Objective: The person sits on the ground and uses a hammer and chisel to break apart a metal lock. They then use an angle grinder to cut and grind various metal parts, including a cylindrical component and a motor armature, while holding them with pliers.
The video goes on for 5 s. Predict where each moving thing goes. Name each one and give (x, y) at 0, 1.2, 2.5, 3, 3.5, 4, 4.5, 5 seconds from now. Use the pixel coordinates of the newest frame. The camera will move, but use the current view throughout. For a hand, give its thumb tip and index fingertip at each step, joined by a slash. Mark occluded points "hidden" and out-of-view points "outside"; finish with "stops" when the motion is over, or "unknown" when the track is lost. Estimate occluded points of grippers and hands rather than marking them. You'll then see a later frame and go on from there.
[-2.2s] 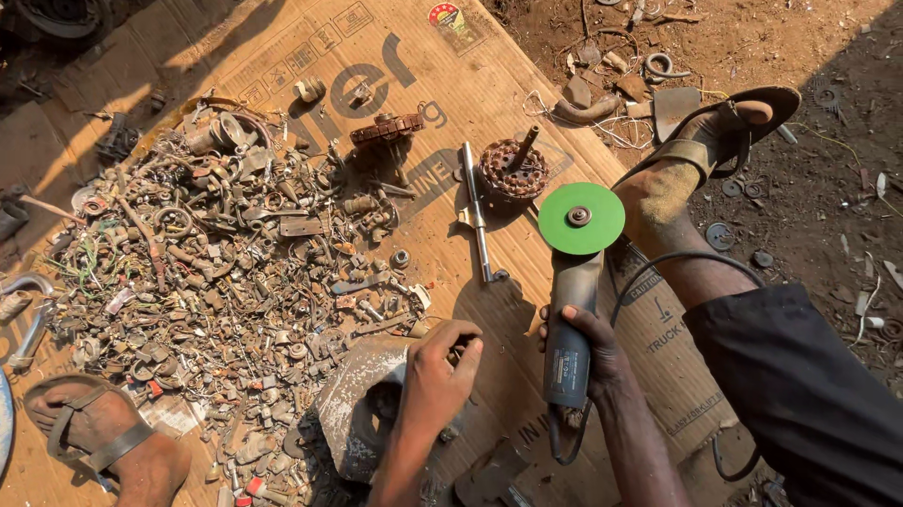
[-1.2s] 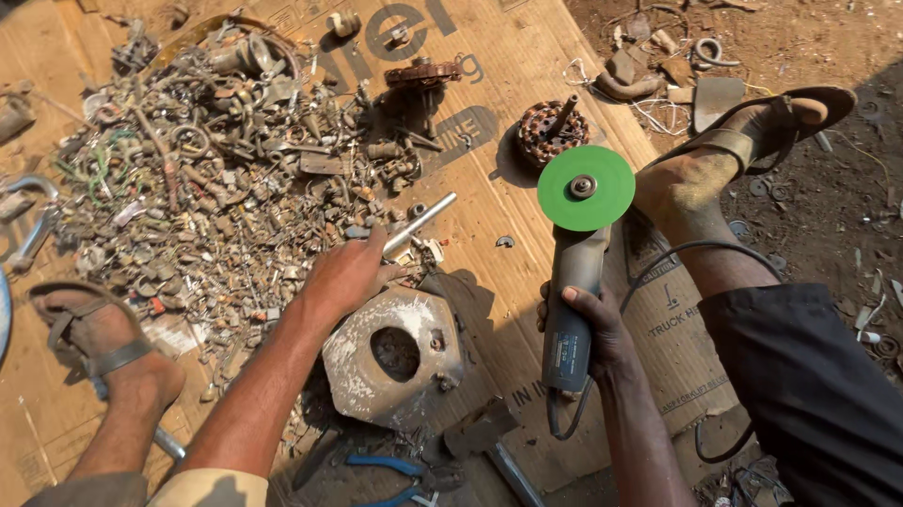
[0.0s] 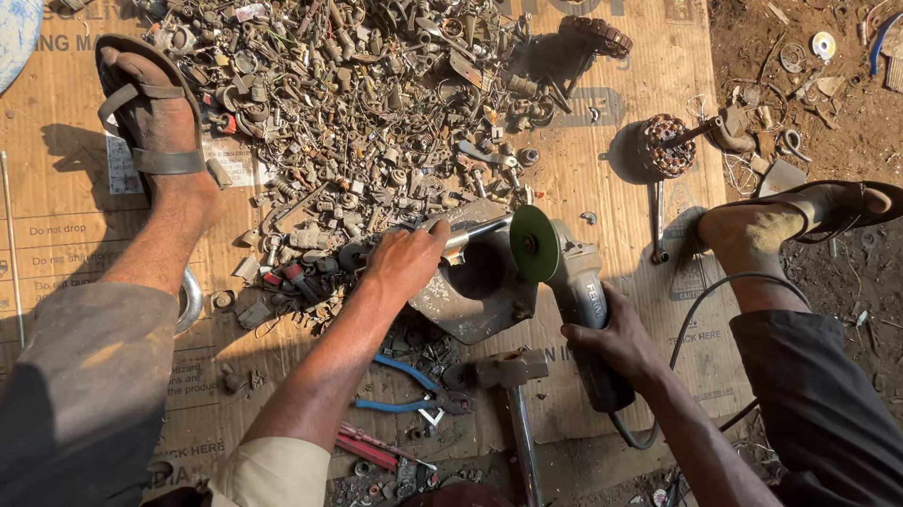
angle grinder with green disc: (580, 296) (572, 278) (554, 277) (553, 281) (560, 284) (618, 267) (604, 271) (594, 273)
left hand: (430, 244)/(432, 224) (423, 250)/(433, 223) (418, 256)/(411, 242) (410, 255)/(411, 238) (410, 256)/(411, 238) (393, 266)/(392, 254) (401, 266)/(387, 262) (388, 274)/(382, 270)
right hand: (562, 331)/(576, 295) (555, 315)/(572, 277) (539, 316)/(555, 278) (537, 318)/(553, 284) (553, 314)/(559, 293) (612, 286)/(588, 293) (599, 288)/(582, 290) (591, 289)/(574, 292)

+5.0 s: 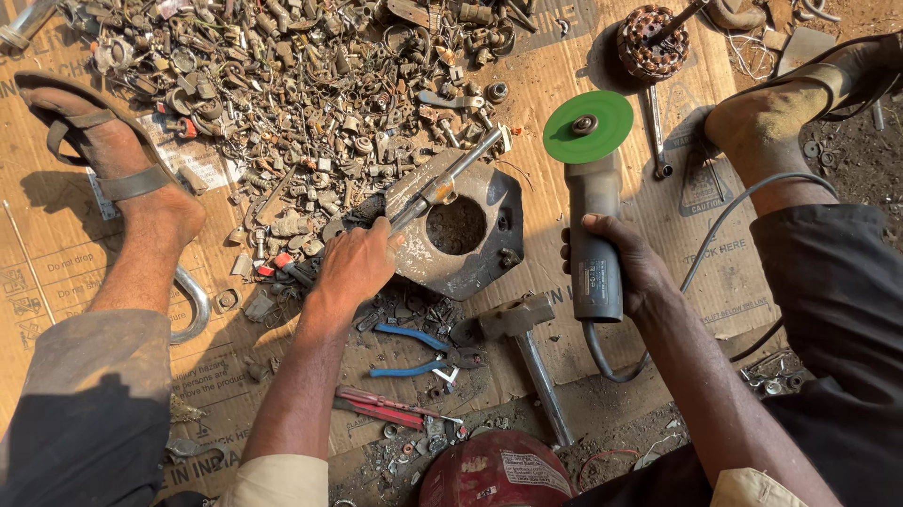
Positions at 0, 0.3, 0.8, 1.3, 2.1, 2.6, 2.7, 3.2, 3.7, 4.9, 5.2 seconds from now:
angle grinder with green disc: (593, 203) (579, 216) (572, 209) (592, 188) (784, 156) (786, 148) (793, 153) (829, 160) (795, 146) (615, 283) (607, 289)
shiny metal rod with fitting: (432, 190) (433, 187) hidden hidden hidden hidden hidden hidden hidden outside outside
round copper-wound motor armature with shaft: (652, 42) (652, 42) (652, 42) (652, 42) (652, 42) (652, 42) (652, 42) (647, 52) (602, 88) (469, 229) (473, 221)
left hand: (385, 245)/(379, 242) (391, 226)/(375, 236) outside (455, 185)/(456, 178) (544, 181)/(530, 172) (505, 289)/(514, 262) (540, 280)/(542, 248) (659, 48)/(654, 4) (562, 84)/(555, 71) (477, 211)/(482, 218) (479, 204)/(483, 214)
right hand: (589, 221)/(576, 226) (574, 223)/(556, 233) (566, 217)/(551, 218) (590, 195)/(561, 200) (774, 185)/(728, 175) (771, 181)/(725, 170) (779, 182)/(732, 168) (819, 181)/(765, 165) (776, 178)/(727, 168) (601, 317)/(611, 275) (592, 328)/(611, 277)

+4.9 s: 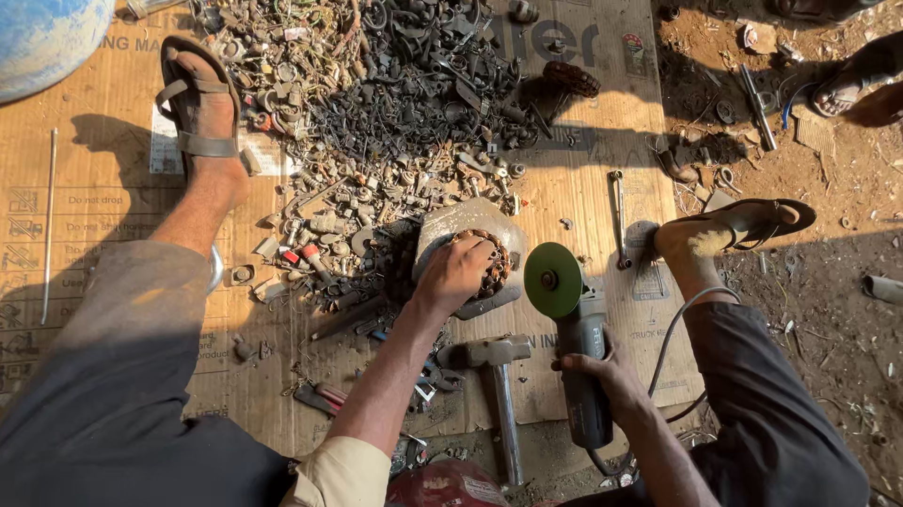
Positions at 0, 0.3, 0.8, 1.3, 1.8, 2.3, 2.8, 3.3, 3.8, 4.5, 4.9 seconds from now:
angle grinder with green disc: (580, 338) (571, 344) (577, 346) (577, 341) (574, 324) (565, 303) (576, 358) (570, 339) (567, 333) (569, 328) (580, 335)
left hand: (480, 255)/(482, 262) (482, 250)/(483, 259) (510, 253)/(505, 253) (510, 253)/(507, 251) (513, 252)/(499, 251) (515, 252)/(501, 253) (507, 260)/(493, 253) (498, 250)/(482, 253) (511, 249)/(493, 248) (513, 247)/(495, 245) (490, 232)/(483, 246)
right hand: (567, 362)/(575, 333) (557, 373)/(573, 337) (559, 374)/(577, 340) (560, 368)/(575, 337) (561, 355)/(573, 323) (552, 330)/(564, 304) (566, 384)/(573, 347) (555, 366)/(568, 336) (551, 358)/(566, 329) (558, 356)/(566, 330) (566, 363)/(574, 333)

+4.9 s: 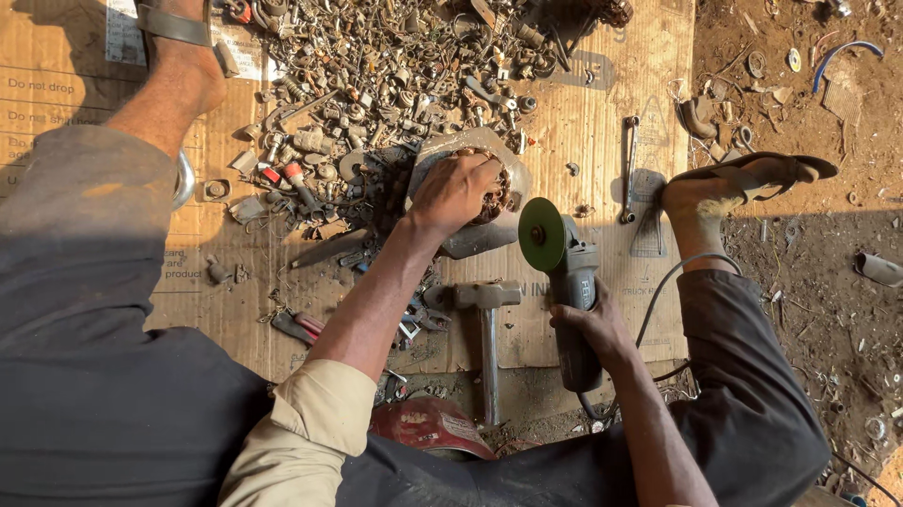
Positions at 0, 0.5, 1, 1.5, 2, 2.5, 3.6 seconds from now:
angle grinder with green disc: (571, 287) (557, 279) (551, 253) (562, 304) (548, 289) (553, 278) (571, 292)
left hand: (491, 171)/(482, 186) (500, 185)/(481, 185) (508, 188)/(485, 183) (496, 187)/(489, 177) (493, 184)/(480, 180) (498, 192)/(488, 178) (498, 189)/(486, 178)
right hand: (554, 313)/(565, 285) (538, 306)/(557, 277) (536, 281)/(548, 254) (549, 330)/(557, 299) (533, 311)/(549, 276) (536, 304)/(552, 276) (557, 318)/(563, 284)

